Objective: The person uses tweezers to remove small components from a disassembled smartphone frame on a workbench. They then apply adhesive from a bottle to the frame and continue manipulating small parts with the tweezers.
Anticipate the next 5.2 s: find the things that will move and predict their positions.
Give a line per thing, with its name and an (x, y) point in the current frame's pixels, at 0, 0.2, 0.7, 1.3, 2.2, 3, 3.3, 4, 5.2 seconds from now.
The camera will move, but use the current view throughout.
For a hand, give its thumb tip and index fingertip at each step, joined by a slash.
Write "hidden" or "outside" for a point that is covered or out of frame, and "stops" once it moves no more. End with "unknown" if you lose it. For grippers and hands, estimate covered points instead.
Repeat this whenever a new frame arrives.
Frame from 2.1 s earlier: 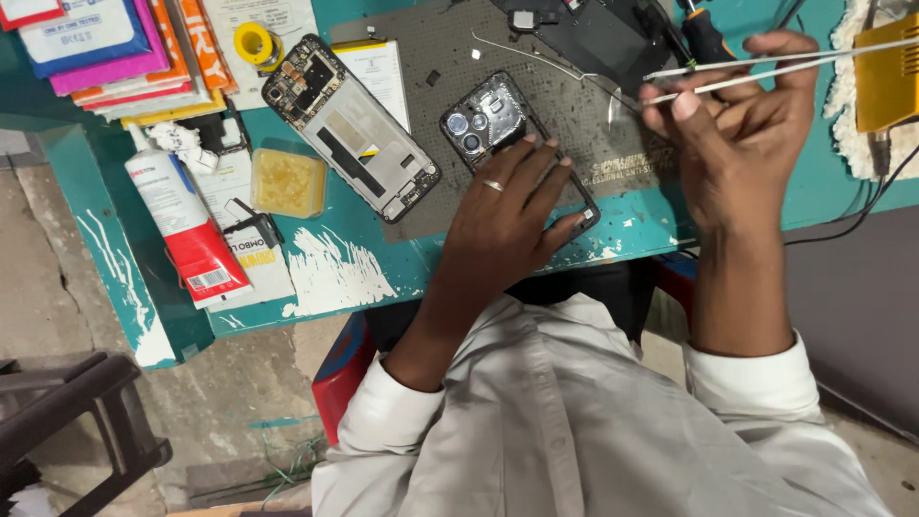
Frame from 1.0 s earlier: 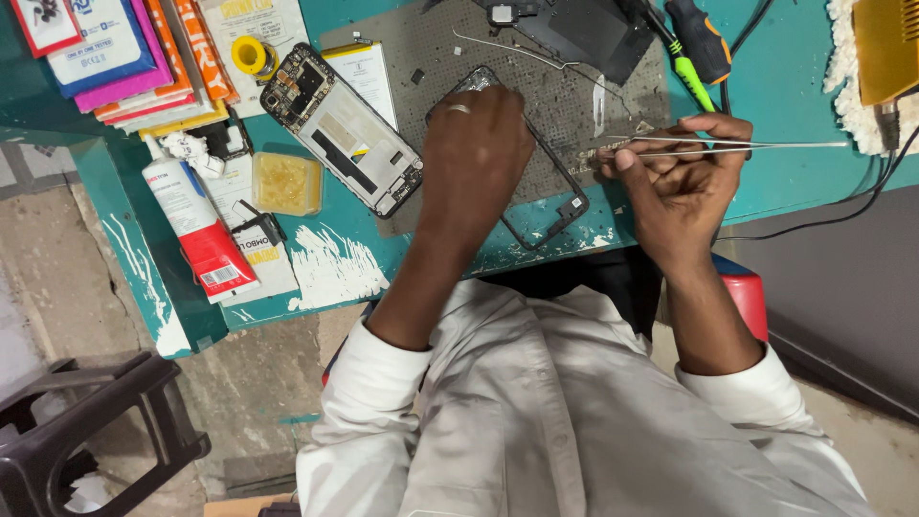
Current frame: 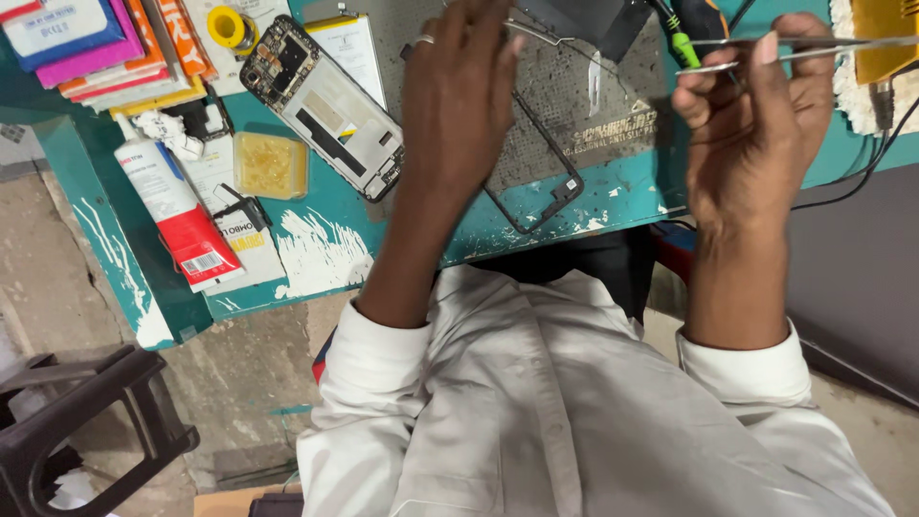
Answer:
metal tweezers: (797, 50) (785, 64) (758, 76) (754, 78) (757, 84) (636, 45) (636, 48) (625, 56) (627, 52)
left hand: (510, 45)/(498, 8) (474, 23)/(463, 29) (495, 79)/(488, 74) (474, 85)/(480, 69) (451, 78)/(422, 69) (521, 150)/(507, 108) stops
right hand: (772, 52)/(776, 37) (749, 68)/(755, 54) (730, 74)/(733, 63) (724, 77)/(724, 66) (710, 89)/(721, 73) (556, 76)/(585, 47) (553, 80)/(585, 56) stops

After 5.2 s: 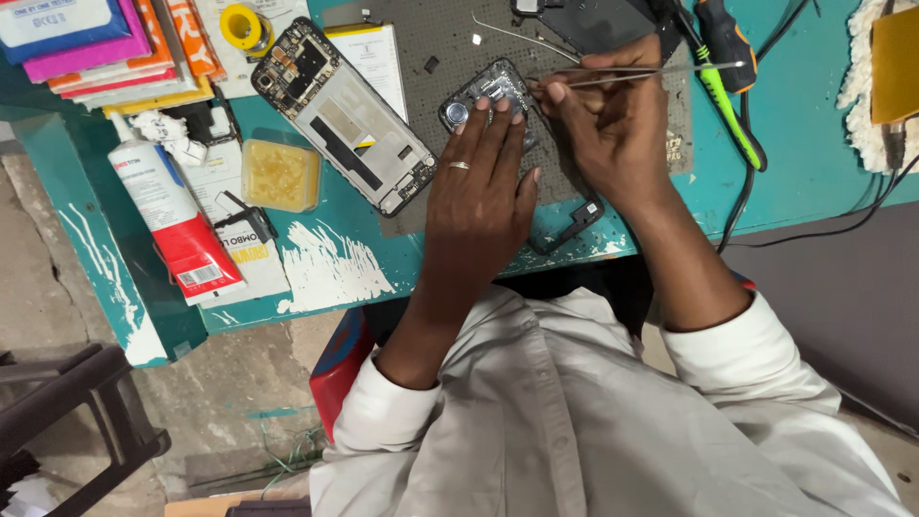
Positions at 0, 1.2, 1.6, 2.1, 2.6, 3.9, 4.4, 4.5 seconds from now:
metal tweezers: (639, 72) (637, 74) (639, 70) (633, 77) (637, 82) (649, 89) (718, 131) (729, 141)
left hand: (534, 167)/(516, 122) (533, 167)/(513, 122) (532, 167)/(514, 122) (529, 166)/(512, 121) (529, 167)/(512, 119) (529, 167)/(513, 121) (580, 159)/(573, 131) (587, 166)/(587, 143)
right hand: (559, 89)/(595, 72) (556, 91)/(591, 69) (559, 89)/(594, 72) (555, 87)/(588, 71) (557, 91)/(589, 71) (568, 88)/(609, 77) (625, 137)/(670, 122) (630, 148)/(675, 133)

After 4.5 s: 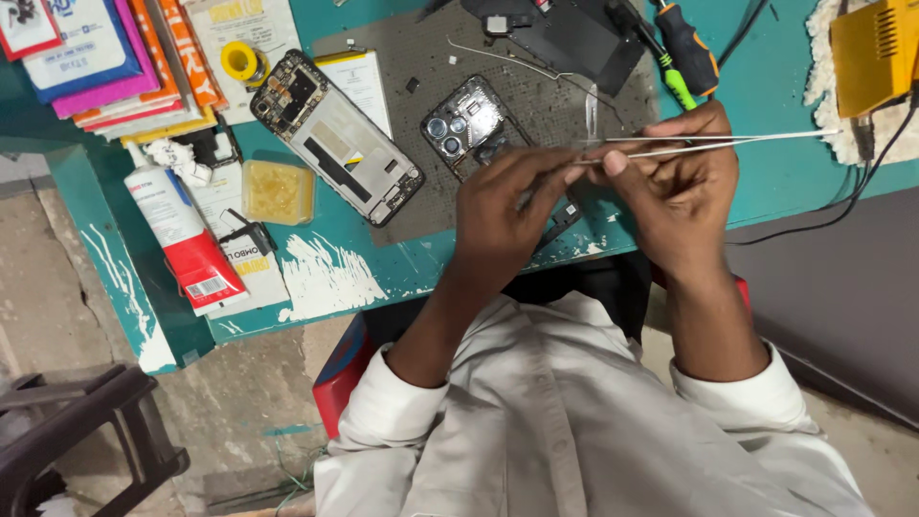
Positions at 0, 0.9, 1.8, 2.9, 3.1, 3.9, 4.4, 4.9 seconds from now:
metal tweezers: (711, 142) (764, 170) (650, 198) (653, 190) (658, 178) (671, 158) (668, 148) (670, 134)
left hand: (572, 173)/(572, 152) (548, 88)/(522, 19) (568, 227)/(528, 162) (574, 226)/(533, 160) stops
right hand: (616, 154)/(657, 137) (693, 164)/(729, 158) (582, 186)/(611, 173) (584, 181)/(613, 166) (587, 177)/(617, 158) (597, 168)/(627, 155) (596, 161)/(623, 148) (598, 157)/(624, 136)

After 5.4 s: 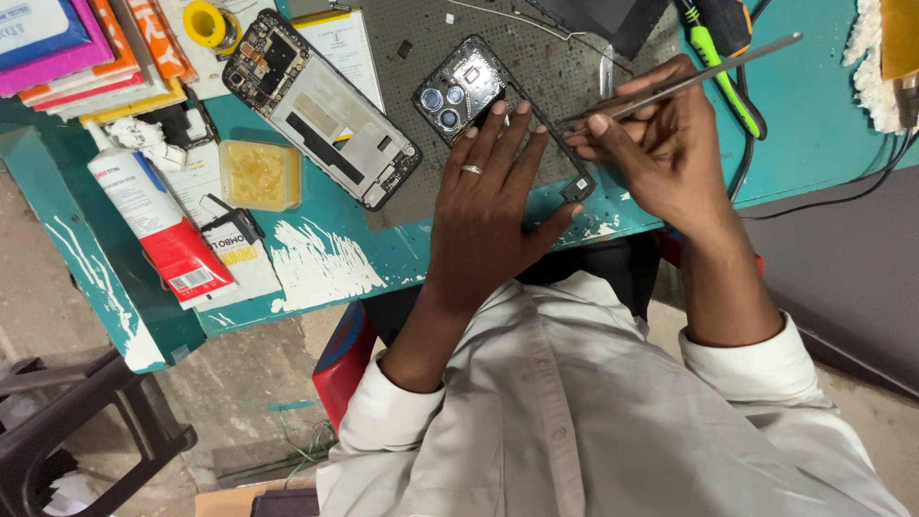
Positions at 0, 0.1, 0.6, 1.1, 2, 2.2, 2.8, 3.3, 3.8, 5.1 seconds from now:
metal tweezers: (681, 82) (679, 81) (675, 73) (675, 79) (678, 91) (677, 87) (676, 88) (679, 88) (737, 144) (756, 148)
left hand: (579, 203)/(538, 132) (579, 204)/(538, 134) (578, 202)/(538, 132) (579, 203)/(538, 132) (577, 202)/(538, 131) (577, 203)/(538, 132) (579, 203)/(537, 130) (577, 201)/(538, 132) (535, 166)/(527, 141) (500, 172)/(484, 177)
right hand: (603, 119)/(631, 89) (602, 117)/(629, 86) (598, 114)/(625, 77) (598, 115)/(624, 85) (599, 118)/(628, 92) (597, 116)/(629, 90) (597, 120)/(626, 99) (596, 125)/(622, 96) (645, 140)/(688, 128) (661, 133)/(704, 127)

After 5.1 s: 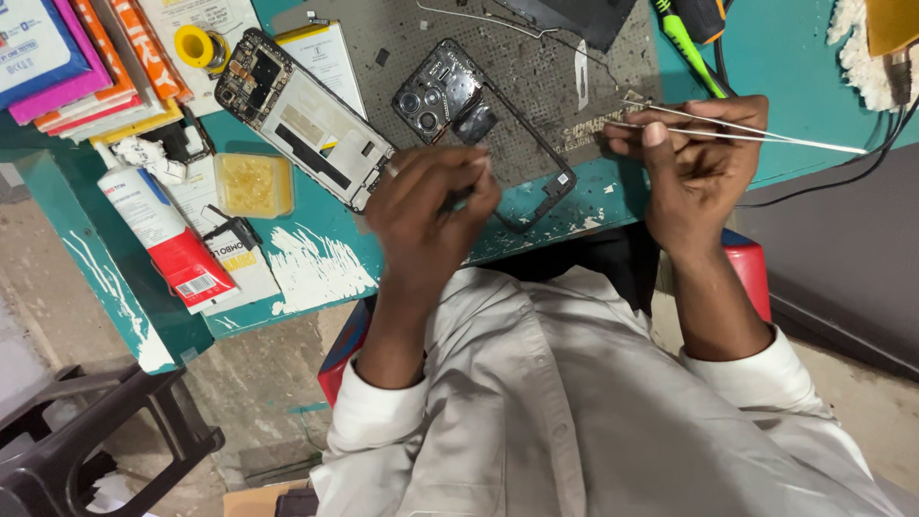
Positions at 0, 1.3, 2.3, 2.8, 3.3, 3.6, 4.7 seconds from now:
metal tweezers: (740, 132) (610, 59) stops
black phone frame with camera lenses: (484, 135) (492, 129) (425, 167) (369, 245) (373, 260) (389, 250) (401, 245)
brown bottle with white label: hidden hidden hidden hidden hidden (677, 0) outside
left hand: (492, 171)/(476, 176) (414, 187)/(369, 169) (467, 234)/(392, 99) (456, 324)/(312, 186) (475, 334)/(310, 204) (478, 327)/(349, 176) (477, 328)/(374, 159)
right hand: (656, 123)/(700, 114) (508, 204)/(542, 136) (558, 102)/(567, 36) unknown

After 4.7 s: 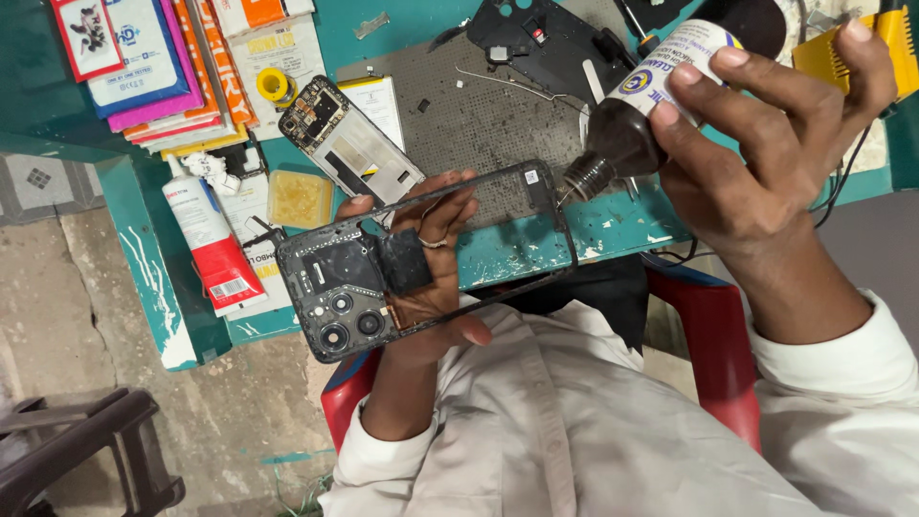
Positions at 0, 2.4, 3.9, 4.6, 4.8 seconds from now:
metal tweezers: (597, 92) (597, 92) (597, 92) (597, 92) (605, 128)
black phone frame with camera lenses: (425, 260) (431, 272) (473, 242) (512, 226) (518, 225)
left hand: (484, 349)/(401, 193) (458, 348)/(379, 207) (539, 289)/(459, 199) (512, 273)/(431, 213) (545, 278)/(503, 214)
right hand: (684, 122)/(663, 123) outside/(571, 3) (558, 203)/(559, 170) (618, 176)/(647, 169) (622, 186)/(638, 179)

